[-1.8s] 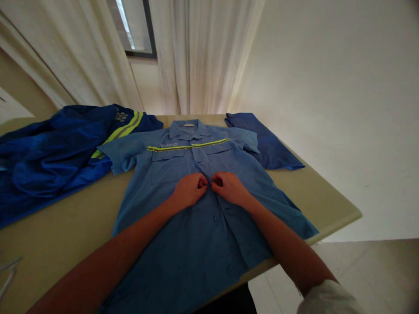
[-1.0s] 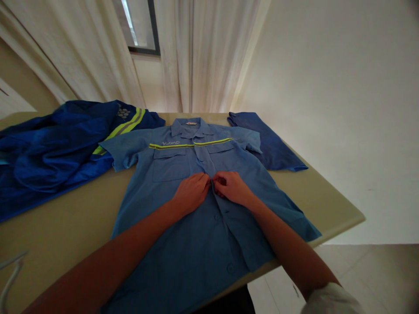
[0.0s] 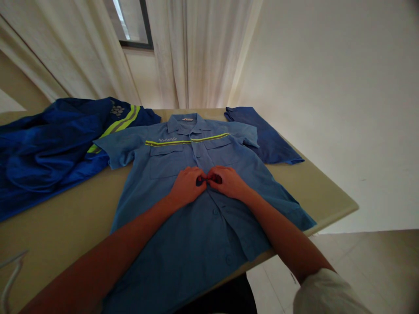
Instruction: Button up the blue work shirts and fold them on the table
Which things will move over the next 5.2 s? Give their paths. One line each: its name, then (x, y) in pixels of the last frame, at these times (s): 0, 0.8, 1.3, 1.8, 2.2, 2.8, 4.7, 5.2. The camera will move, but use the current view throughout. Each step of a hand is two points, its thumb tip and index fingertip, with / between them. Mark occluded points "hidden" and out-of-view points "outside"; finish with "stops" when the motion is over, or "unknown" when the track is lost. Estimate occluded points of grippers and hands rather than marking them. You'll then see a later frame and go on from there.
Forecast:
light blue short-sleeved work shirt: (202, 179) (202, 178) (202, 177) (201, 176) (201, 178) (203, 183) (203, 187) (203, 187)
right hand: (210, 182)/(208, 181) (210, 181)/(208, 180) (208, 176)/(206, 176) (207, 177)/(206, 177) (210, 169)/(210, 170) (215, 207)/(221, 201) (223, 203)/(220, 201) (223, 204)/(220, 203)

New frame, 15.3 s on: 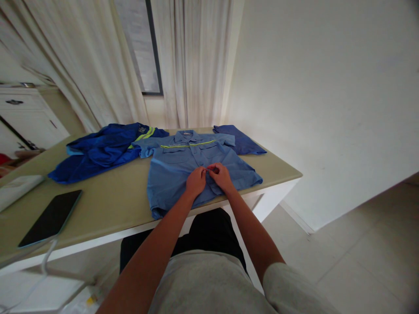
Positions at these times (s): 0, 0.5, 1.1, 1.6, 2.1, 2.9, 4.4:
light blue short-sleeved work shirt: (197, 164) (197, 164) (197, 164) (197, 166) (198, 177) (199, 173) (192, 162)
left hand: (204, 171)/(208, 172) (206, 172)/(207, 169) (206, 171)/(206, 169) (167, 213)/(168, 195) (145, 238)/(158, 226) (176, 167)/(178, 167) (162, 139)/(164, 141)
right hand: (210, 172)/(208, 169) (210, 171)/(208, 169) (208, 170)/(208, 169) (247, 174)/(251, 168) (260, 191)/(256, 182) (227, 159)/(226, 157) (221, 138)/(219, 138)

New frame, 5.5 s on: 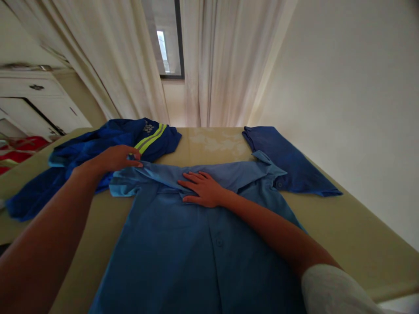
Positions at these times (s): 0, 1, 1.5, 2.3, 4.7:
light blue short-sleeved work shirt: (206, 218) (207, 220) (208, 219) (208, 220) (205, 229)
left hand: (142, 165)/(137, 162) (147, 202)/(153, 191) (143, 184)/(150, 178) (179, 160)/(175, 165) (124, 151)/(133, 153)
right hand: (181, 203)/(176, 183) (194, 170)/(188, 170) (189, 183)/(185, 174) (188, 187)/(188, 179) (156, 198)/(156, 182)

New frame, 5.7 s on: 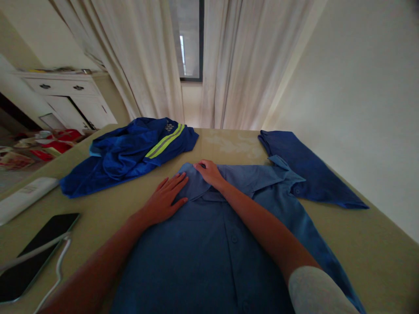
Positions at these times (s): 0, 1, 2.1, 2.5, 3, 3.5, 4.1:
left hand: (185, 198)/(188, 178) (190, 202)/(189, 182) (177, 160)/(173, 164) (238, 180)/(237, 174) (278, 172)/(274, 172) (261, 165)/(267, 162) (274, 172)/(276, 169)
right hand: (193, 165)/(194, 168) (183, 182)/(184, 169) (287, 170)/(285, 169) (280, 174)/(287, 165) (287, 172)/(284, 162) (278, 178)/(284, 171) (292, 173)/(296, 167)

